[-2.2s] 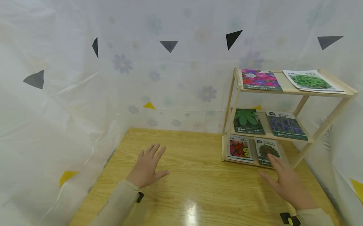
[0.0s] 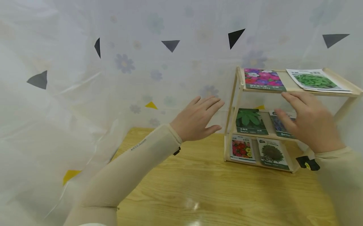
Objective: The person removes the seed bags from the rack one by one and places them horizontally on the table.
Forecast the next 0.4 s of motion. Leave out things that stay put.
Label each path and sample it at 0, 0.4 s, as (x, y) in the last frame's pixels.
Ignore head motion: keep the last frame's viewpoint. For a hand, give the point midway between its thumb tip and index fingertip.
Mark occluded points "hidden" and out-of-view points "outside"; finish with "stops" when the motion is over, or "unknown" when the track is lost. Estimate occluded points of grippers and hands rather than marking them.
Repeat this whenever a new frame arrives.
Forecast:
left hand: (224, 115) (243, 102)
right hand: (281, 102) (279, 95)

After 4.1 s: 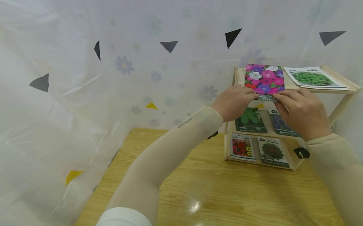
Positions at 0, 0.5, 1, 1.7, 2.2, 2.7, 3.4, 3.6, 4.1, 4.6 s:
pink and purple flower seed bag: (264, 82) (264, 83) (264, 85) (264, 89) (262, 94) (258, 100) (258, 106) (257, 108) (251, 115) (240, 123)
left hand: (255, 98) (255, 101) (252, 103) (248, 108) (246, 108) (242, 106) (241, 111) (240, 113) (234, 119) (224, 127)
right hand: (277, 99) (275, 102) (275, 105) (274, 111) (271, 117) (265, 124) (268, 119) (269, 120) (263, 126) (252, 133)

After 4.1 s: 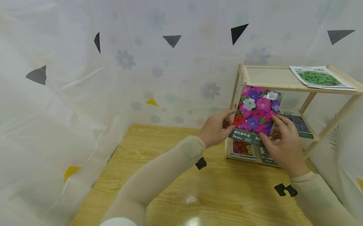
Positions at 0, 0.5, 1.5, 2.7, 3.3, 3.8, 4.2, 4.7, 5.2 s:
pink and purple flower seed bag: (255, 115) (244, 122) (222, 138) (195, 152) (183, 155) (171, 159) (163, 162) (153, 167) (149, 169)
left hand: (238, 119) (228, 126) (209, 141) (183, 156) (171, 159) (160, 163) (151, 166) (141, 172) (137, 174)
right hand: (268, 126) (256, 133) (233, 150) (203, 166) (191, 168) (178, 171) (170, 175) (158, 180) (153, 183)

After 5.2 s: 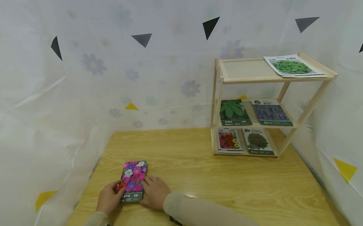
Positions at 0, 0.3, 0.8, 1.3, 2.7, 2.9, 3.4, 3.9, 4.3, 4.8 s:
pink and purple flower seed bag: (133, 181) (131, 182) (133, 183) (133, 184) (118, 194) stops
left hand: (123, 186) (122, 187) (124, 188) (123, 189) (123, 183) (126, 179) (137, 169) (146, 166) (155, 164) (165, 162)
right hand: (141, 193) (140, 193) (141, 195) (141, 196) (149, 194) (157, 191) (173, 178) (183, 170) (192, 165) (204, 160)

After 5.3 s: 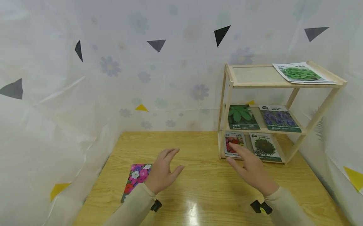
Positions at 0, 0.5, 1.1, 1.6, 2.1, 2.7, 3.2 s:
left hand: (184, 157) (189, 152) (208, 143) (225, 132) (245, 119) (269, 101) (273, 97)
right hand: (230, 151) (249, 140) (273, 125) (292, 108) (308, 91) (319, 79) (319, 78)

